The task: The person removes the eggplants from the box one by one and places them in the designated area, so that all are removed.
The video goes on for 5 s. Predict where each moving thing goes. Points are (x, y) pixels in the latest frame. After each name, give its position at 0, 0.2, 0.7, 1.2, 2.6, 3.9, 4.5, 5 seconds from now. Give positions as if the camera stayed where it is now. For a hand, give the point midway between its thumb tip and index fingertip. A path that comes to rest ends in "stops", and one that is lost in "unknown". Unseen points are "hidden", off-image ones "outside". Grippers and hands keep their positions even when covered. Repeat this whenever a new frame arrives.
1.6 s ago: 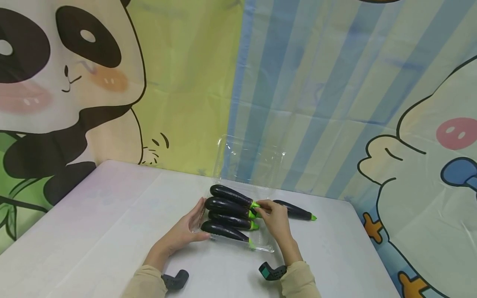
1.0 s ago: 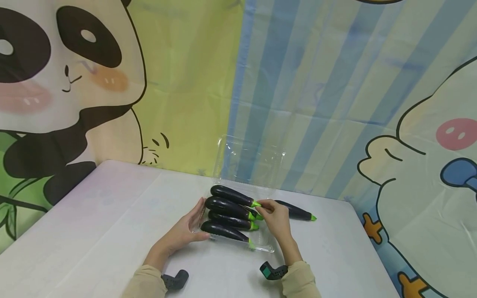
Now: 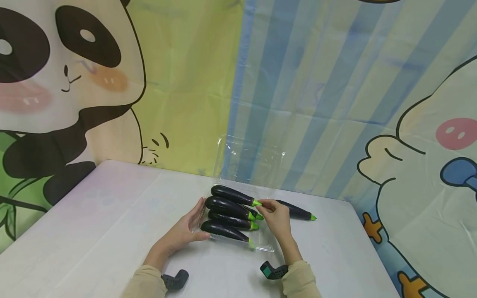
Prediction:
dark purple eggplant with green stem: (233, 195) (233, 195) (234, 195) (236, 194) (258, 187) (292, 193) (299, 197) (303, 200)
right hand: (255, 205) (256, 205) (257, 204) (258, 203) (283, 196) (319, 198) (326, 201) (329, 205)

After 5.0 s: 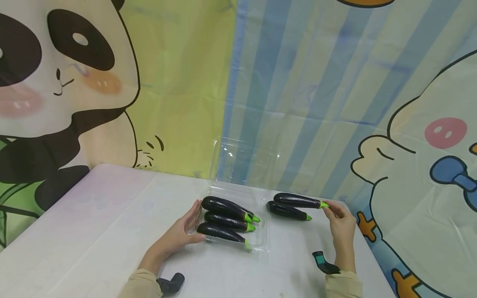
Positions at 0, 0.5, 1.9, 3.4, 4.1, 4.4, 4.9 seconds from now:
dark purple eggplant with green stem: (298, 200) (296, 205) (291, 213) (288, 218) stops
right hand: (324, 204) (320, 208) (315, 218) (311, 222) stops

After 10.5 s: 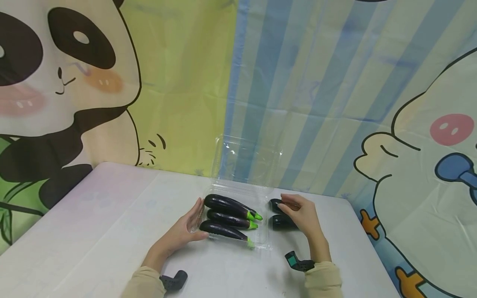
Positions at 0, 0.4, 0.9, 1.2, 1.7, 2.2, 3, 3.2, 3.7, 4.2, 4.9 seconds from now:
right hand: (279, 201) (266, 204) (253, 209) (249, 213) (245, 216) (245, 217) (245, 217) (245, 217) (246, 215) (248, 214) (250, 208)

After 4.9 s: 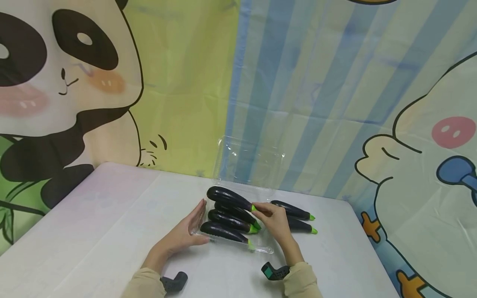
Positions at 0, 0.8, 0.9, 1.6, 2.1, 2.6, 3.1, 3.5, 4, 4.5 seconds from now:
dark purple eggplant with green stem: (230, 198) (246, 184) (255, 182) (297, 179) (307, 188) (309, 205) (305, 224) (299, 234) (293, 232) (293, 231)
right hand: (250, 210) (265, 201) (273, 199) (314, 196) (325, 204) (326, 220) (323, 234) (320, 242) (315, 240) (314, 237)

